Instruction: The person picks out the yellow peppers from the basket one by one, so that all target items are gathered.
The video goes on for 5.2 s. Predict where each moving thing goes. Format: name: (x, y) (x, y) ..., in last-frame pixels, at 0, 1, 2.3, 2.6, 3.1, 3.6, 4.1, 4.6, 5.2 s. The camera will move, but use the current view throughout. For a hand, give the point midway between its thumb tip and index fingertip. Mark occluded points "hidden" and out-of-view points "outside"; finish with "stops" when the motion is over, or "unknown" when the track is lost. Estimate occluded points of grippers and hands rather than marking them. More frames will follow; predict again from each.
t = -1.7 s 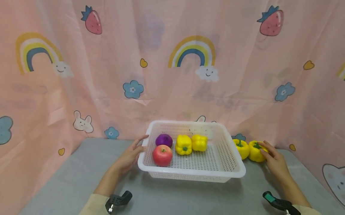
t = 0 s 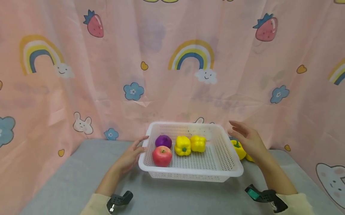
yellow bell pepper: (198, 144) (198, 144) (198, 146) (198, 147) (199, 148) (200, 151) (200, 152) (199, 153) (201, 148)
right hand: (233, 125) (203, 129) (202, 139) (201, 141) (202, 144) (201, 144) (200, 143) (198, 145) (200, 140)

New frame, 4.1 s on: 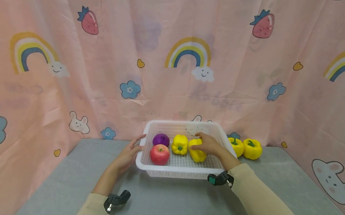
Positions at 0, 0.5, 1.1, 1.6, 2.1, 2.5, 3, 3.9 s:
yellow bell pepper: (197, 150) (197, 151) (198, 146) (203, 143) (212, 137) (220, 136) (230, 137) (243, 142)
right hand: (197, 142) (196, 144) (198, 138) (203, 135) (213, 129) (223, 127) (234, 129) (247, 133)

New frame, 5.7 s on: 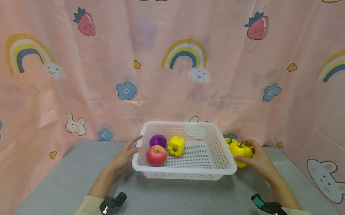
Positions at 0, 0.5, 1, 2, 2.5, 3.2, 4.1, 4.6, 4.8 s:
yellow bell pepper: (241, 155) (240, 158) (240, 161) stops
right hand: (241, 148) (239, 152) (240, 153) (239, 154) (240, 153) (245, 147) (217, 146) (198, 142) (192, 142)

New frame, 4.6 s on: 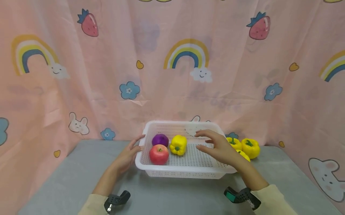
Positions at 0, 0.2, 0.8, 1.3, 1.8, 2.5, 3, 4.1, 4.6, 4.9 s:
yellow bell pepper: (178, 145) (178, 145) (178, 145) (179, 145) (178, 145) (176, 149) (177, 149) (183, 147) (189, 150) (189, 150)
right hand: (200, 141) (195, 141) (184, 138) (181, 141) (182, 141) (180, 145) (180, 144) (185, 139) (188, 142) (189, 141)

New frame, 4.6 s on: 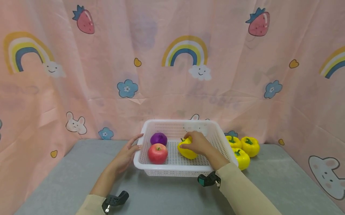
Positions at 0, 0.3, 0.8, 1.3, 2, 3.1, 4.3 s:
yellow bell pepper: (188, 149) (189, 149) (188, 146) (189, 143) (197, 140) (229, 136) (261, 143)
right hand: (187, 141) (188, 140) (188, 138) (188, 136) (197, 132) (232, 129) (266, 136)

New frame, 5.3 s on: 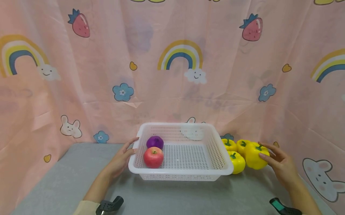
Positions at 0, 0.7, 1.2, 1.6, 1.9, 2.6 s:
yellow bell pepper: (257, 156) (254, 162) (253, 163) stops
right hand: (263, 147) (259, 152) (257, 154) (259, 153) (260, 154) (269, 151)

